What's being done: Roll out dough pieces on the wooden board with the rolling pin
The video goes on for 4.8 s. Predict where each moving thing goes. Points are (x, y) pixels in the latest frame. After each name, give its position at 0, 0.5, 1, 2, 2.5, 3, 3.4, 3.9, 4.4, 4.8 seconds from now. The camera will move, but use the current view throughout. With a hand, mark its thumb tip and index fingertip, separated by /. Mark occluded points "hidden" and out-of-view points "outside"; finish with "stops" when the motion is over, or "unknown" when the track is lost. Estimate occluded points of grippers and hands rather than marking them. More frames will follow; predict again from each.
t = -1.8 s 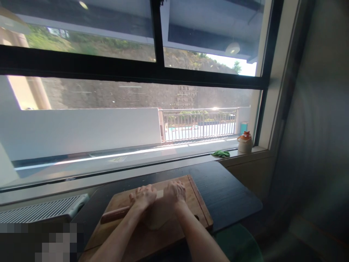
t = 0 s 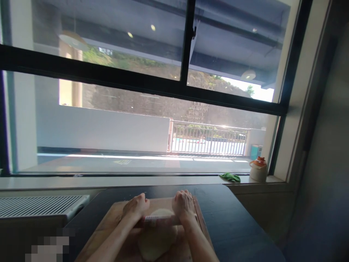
wooden rolling pin: (161, 221) (157, 231) (157, 234) (162, 213) (162, 209) (164, 207) (162, 211) (160, 225) (161, 211) (161, 209)
left hand: (146, 199)/(145, 203) (143, 212)/(142, 220) (146, 217)/(141, 226) (152, 198)/(146, 200) (152, 192)/(148, 194) unknown
right hand: (178, 197)/(176, 200) (179, 212)/(178, 217) (177, 215)/(177, 221) (176, 197)/(178, 204) (176, 192)/(177, 196) (175, 188)/(176, 191) (176, 194)/(177, 198) (176, 209)/(176, 214) (177, 194)/(177, 198) (177, 193)/(177, 194)

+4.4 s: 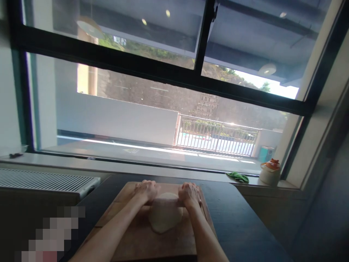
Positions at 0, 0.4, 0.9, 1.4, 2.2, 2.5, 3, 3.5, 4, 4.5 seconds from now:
wooden rolling pin: (166, 202) (166, 199) (167, 203) (168, 209) (167, 215) (167, 216) (167, 212) (168, 207) (167, 212) (167, 214)
left hand: (158, 186)/(155, 190) (160, 183)/(156, 186) (159, 187)/(156, 189) (158, 191)/(156, 193) (156, 198)/(153, 200) (152, 202)/(150, 205) (157, 194)/(153, 196) (156, 189)/(154, 189) (154, 195)/(152, 197) (155, 194)/(150, 195)
right hand: (183, 187)/(183, 191) (183, 186)/(183, 186) (180, 192)/(182, 190) (182, 196)/(184, 193) (185, 200)/(186, 201) (186, 204)/(186, 206) (187, 194)/(187, 197) (185, 188)/(184, 191) (187, 196)/(186, 199) (187, 197)/(187, 200)

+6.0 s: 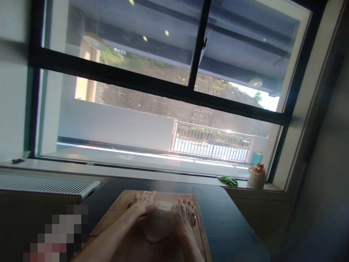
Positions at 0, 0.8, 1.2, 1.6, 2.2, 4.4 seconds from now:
left hand: (158, 201)/(156, 193) (159, 192)/(157, 188) (158, 193)/(156, 191) (157, 200)/(153, 198) (156, 201)/(153, 204) (157, 195)/(153, 196)
right hand: (178, 206)/(178, 204) (180, 193)/(181, 192) (180, 195)/(180, 196) (180, 204)/(179, 205) (179, 205)/(179, 209) (180, 197)/(180, 201)

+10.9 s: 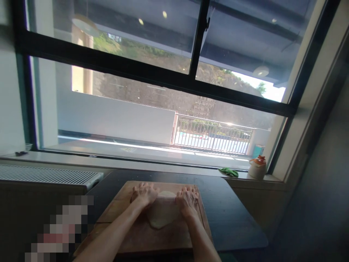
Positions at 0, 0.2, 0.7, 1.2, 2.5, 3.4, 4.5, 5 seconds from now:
right hand: (182, 191)/(182, 194) (182, 195)/(182, 197) (182, 186)/(182, 189) (181, 183)/(182, 186) (180, 183)/(181, 186) (182, 190)/(181, 194) (181, 181)/(181, 186) (181, 182)/(181, 187)

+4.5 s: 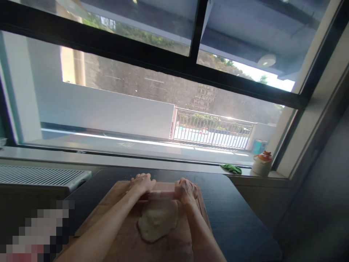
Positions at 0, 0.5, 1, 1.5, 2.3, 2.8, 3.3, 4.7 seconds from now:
wooden rolling pin: (162, 195) (162, 195) (162, 202) (160, 206) (163, 194) (163, 194) (161, 201) (163, 193)
right hand: (180, 181)/(180, 186) (180, 182)/(180, 187) (181, 193)/(179, 198) (181, 197)/(179, 203) (179, 181)/(180, 184) (179, 182)/(180, 185) (181, 191)/(180, 196) (178, 180)/(179, 184)

